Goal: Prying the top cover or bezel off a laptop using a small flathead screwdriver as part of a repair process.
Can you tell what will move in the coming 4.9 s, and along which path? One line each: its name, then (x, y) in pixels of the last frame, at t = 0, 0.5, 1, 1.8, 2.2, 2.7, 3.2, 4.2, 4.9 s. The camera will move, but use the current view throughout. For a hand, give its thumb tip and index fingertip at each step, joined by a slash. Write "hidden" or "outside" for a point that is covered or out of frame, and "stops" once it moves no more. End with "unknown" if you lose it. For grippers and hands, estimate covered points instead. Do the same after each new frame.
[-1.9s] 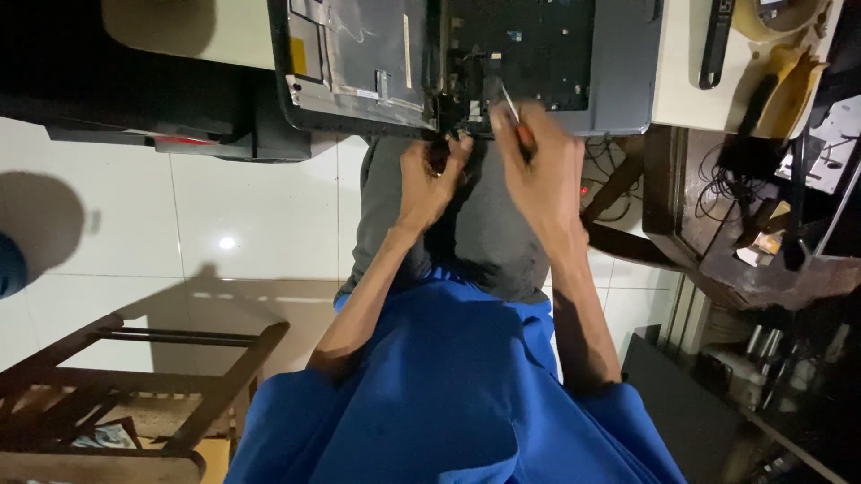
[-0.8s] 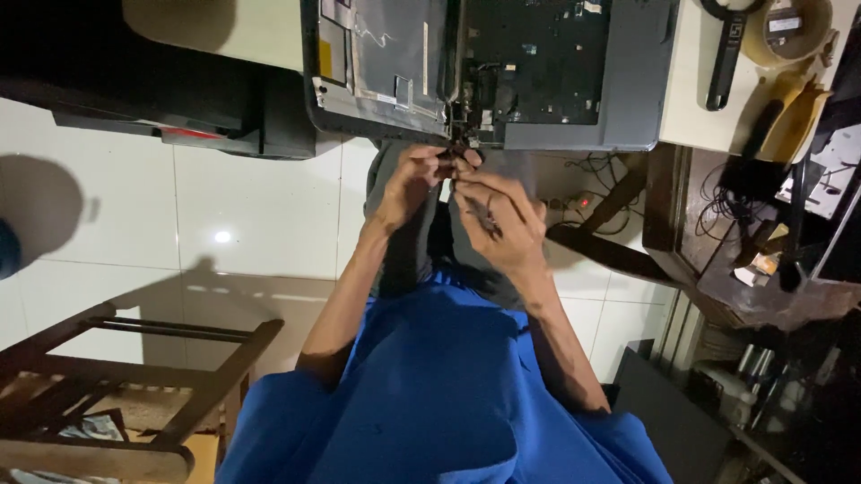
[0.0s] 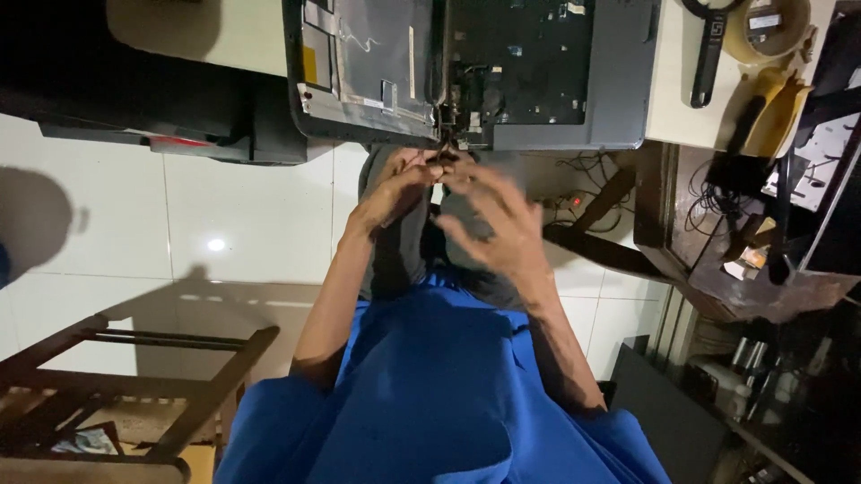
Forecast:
partly disassembled gray laptop: (482, 51) (482, 14) outside outside (481, 17) (489, 53) (482, 57) (488, 60) (495, 69)
small red-handled flathead screwdriver: (623, 104) (714, 36) outside outside (669, 119) (623, 214) (658, 189) (681, 162) (625, 228)
left hand: (439, 173)/(449, 144) (446, 135)/(419, 104) (430, 133)/(416, 155) outside outside outside outside (577, 89)/(594, 40) (551, 214)/(558, 179)
right hand: (435, 200)/(449, 181) (673, 26)/(689, 9) outside outside/(673, 9) (640, 113)/(649, 134) (595, 209)/(602, 202) (657, 192)/(635, 175) (671, 153)/(664, 141) (604, 202)/(597, 212)

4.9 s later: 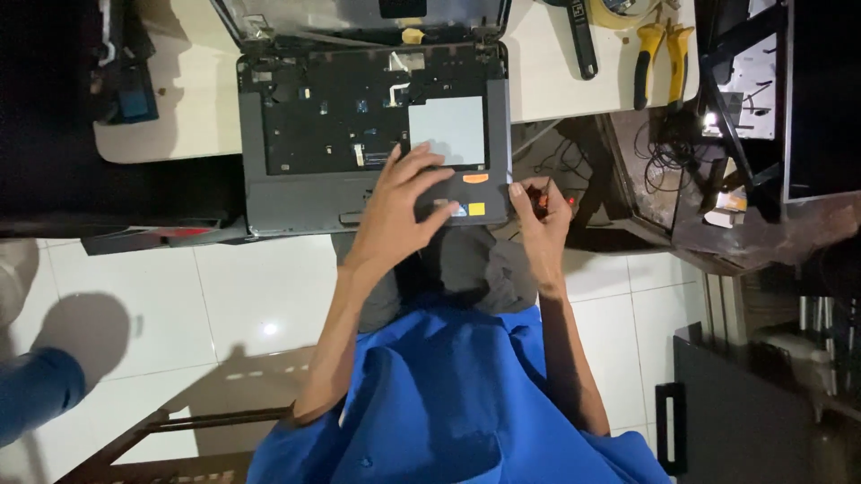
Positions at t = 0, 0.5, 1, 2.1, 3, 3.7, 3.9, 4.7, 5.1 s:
partly disassembled gray laptop: (373, 101) (372, 108) (373, 105) (374, 99) (368, 96) (366, 83) stops
small red-handled flathead screwdriver: (542, 202) (536, 216) (514, 238) (505, 235) (527, 215) (530, 214) (529, 211) stops
left hand: (460, 205)/(456, 173) (476, 232)/(463, 169) (472, 237)/(465, 174) (453, 223)/(449, 206) (408, 232)/(406, 226) (401, 236)/(401, 227) (405, 236)/(407, 226) (409, 237)/(418, 222) (403, 238)/(414, 221)
right hand: (514, 183)/(514, 194) (514, 191)/(509, 200) (516, 205)/(498, 207) (499, 214)/(487, 204) (493, 206)/(501, 185) (498, 205)/(505, 190) (496, 204)/(502, 188) (494, 201)/(502, 180) (490, 205)/(499, 182)

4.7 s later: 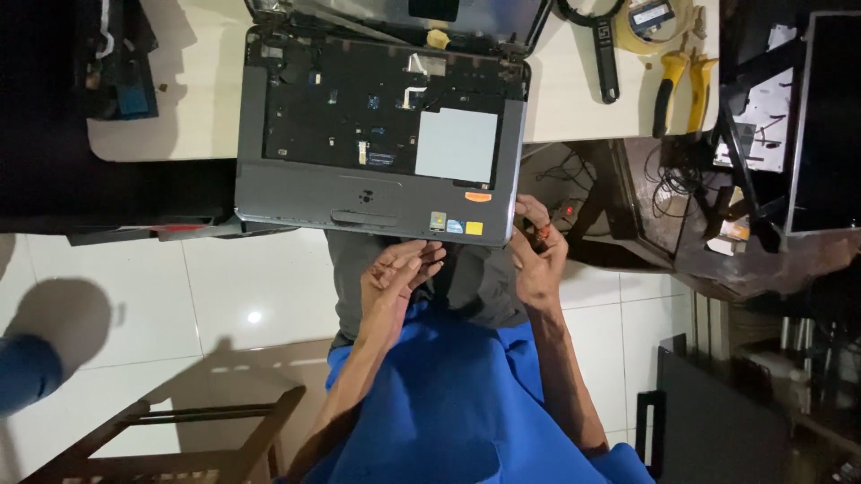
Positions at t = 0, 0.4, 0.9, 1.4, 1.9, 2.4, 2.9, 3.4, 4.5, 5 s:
partly disassembled gray laptop: (385, 91) (380, 96) (380, 99) (391, 100) (393, 100) (398, 102) (386, 124) (379, 95) (359, 111) (394, 120)
small red-handled flathead screwdriver: (541, 234) (540, 233) (541, 234) (545, 234) (544, 239) (574, 218) (645, 142) (667, 51) hidden hidden
left hand: (419, 259)/(428, 243) (413, 260)/(423, 241) (415, 259)/(423, 245) (455, 254)/(454, 183) (451, 252)/(450, 187) (483, 231)/(469, 164) (533, 169)/(495, 136) (539, 68)/(444, 80) (545, 106)/(451, 110) (504, 246)/(480, 179)
right hand: (506, 225)/(515, 203) (502, 229)/(513, 205) (502, 228)/(515, 206) (508, 225)/(517, 206) (510, 229)/(522, 206) (563, 209)/(554, 183) (636, 148)/(616, 143) (680, 71)/(633, 59) (536, 129)/(566, 112) (517, 245)/(518, 239)

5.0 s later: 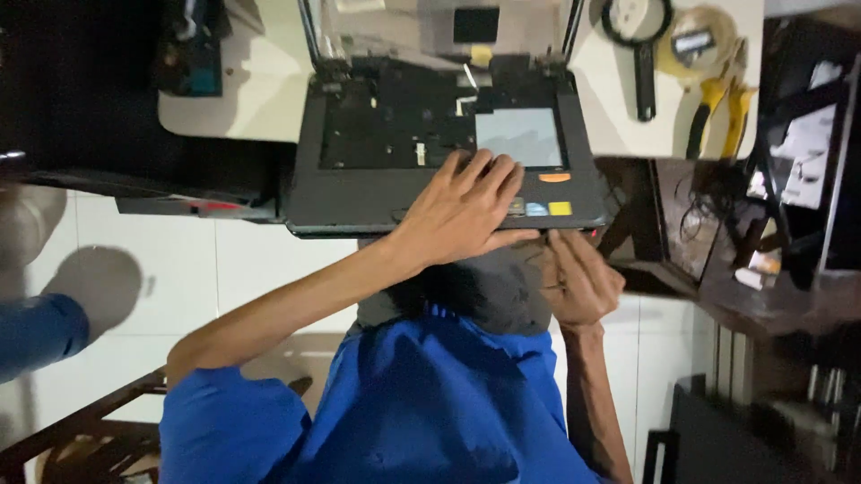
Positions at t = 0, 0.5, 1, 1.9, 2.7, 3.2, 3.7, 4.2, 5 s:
partly disassembled gray laptop: (441, 105) (445, 105) (441, 102) (436, 99) (439, 80) (467, 67) (481, 96) (485, 113) (470, 123)
small red-handled flathead screwdriver: hidden (590, 252) (592, 191) (615, 139) (644, 34) (658, 96) (652, 141) (612, 179) (562, 227)
left hand: (533, 237)/(517, 170) (495, 247)/(495, 188) (492, 242)/(495, 185) (443, 224)/(429, 196) (319, 174)/(272, 151) (342, 105)/(292, 79) (404, 106)/(348, 58) (514, 207)/(507, 182) (518, 210)/(507, 192)
right hand: (546, 239)/(547, 232) (573, 229)/(572, 233) (568, 172)/(568, 154) (587, 118)/(590, 107) (633, 29)/(623, 52) (649, 80)/(643, 117) (643, 131)/(635, 156) (619, 206)/(608, 172) (559, 228)/(559, 211)

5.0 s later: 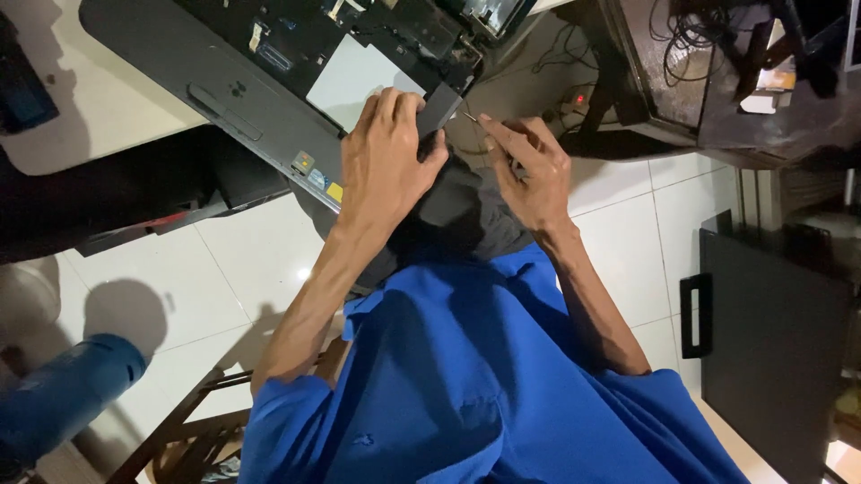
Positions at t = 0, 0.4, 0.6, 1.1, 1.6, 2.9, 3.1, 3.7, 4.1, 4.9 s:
partly disassembled gray laptop: (336, 40) (338, 42) (336, 46) (334, 50) (335, 50) (340, 38) (338, 34) (338, 35) (337, 36) outside
small red-handled flathead screwdriver: (495, 134) (492, 138) (491, 140) (487, 147) (492, 147) (486, 149) (481, 150) (505, 130) (486, 139) (490, 143)
left hand: (439, 131)/(416, 115) (438, 134)/(416, 116) (433, 140)/(416, 120) (423, 154)/(411, 123) (425, 154)/(414, 122) (444, 155)/(425, 101) (443, 135)/(425, 97) stops
right hand: (493, 136)/(484, 117) (498, 142)/(480, 123) (499, 143)/(478, 126) (487, 147)/(472, 133) (489, 161)/(472, 134) (487, 142)/(459, 138) (479, 145)/(455, 130) (500, 148)/(480, 139) (489, 151)/(462, 119) (491, 157)/(464, 121)

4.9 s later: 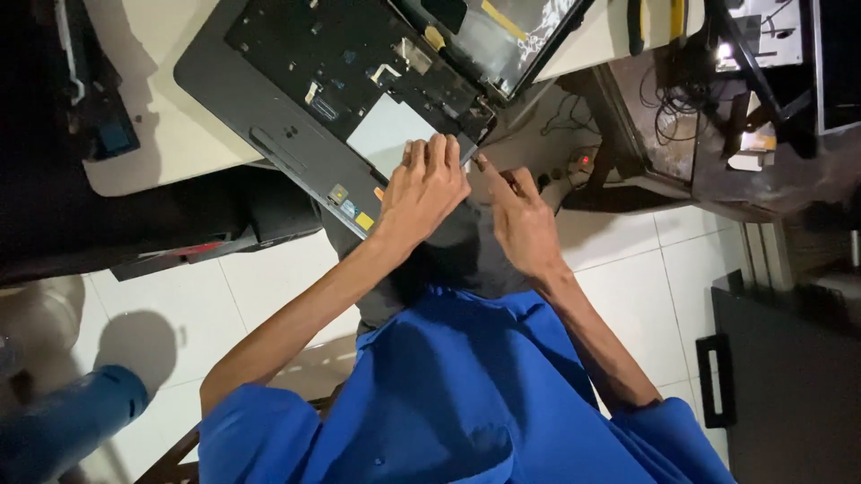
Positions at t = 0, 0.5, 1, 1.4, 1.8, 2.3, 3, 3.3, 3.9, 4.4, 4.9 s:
partly disassembled gray laptop: (383, 65) (383, 68) (375, 77) (380, 83) (376, 83) (376, 79) (377, 82) (377, 78) (366, 81) (371, 114) (377, 119)
small red-handled flathead screwdriver: (503, 183) (505, 182) (506, 151) (500, 151) (503, 148) (508, 145) (521, 164) (508, 148) (522, 159) (500, 209) (488, 203)
left hand: (460, 172)/(445, 141) (461, 173)/(447, 141) (457, 170)/(444, 142) (450, 168)/(447, 142) (447, 161)/(445, 140) (457, 167)/(447, 139) (458, 170)/(445, 143) (459, 174)/(445, 143) (463, 176)/(444, 141) (391, 261)/(400, 194) (395, 251)/(399, 202)
right hand: (504, 195)/(481, 164) (503, 192)/(483, 167) (526, 168)/(525, 179) (522, 167)/(524, 181) (527, 154)/(522, 164) (517, 158)/(501, 157) (516, 157)/(499, 149) (517, 159)/(503, 149) (504, 151)/(496, 138) (490, 198)/(476, 190) (483, 196)/(471, 188)

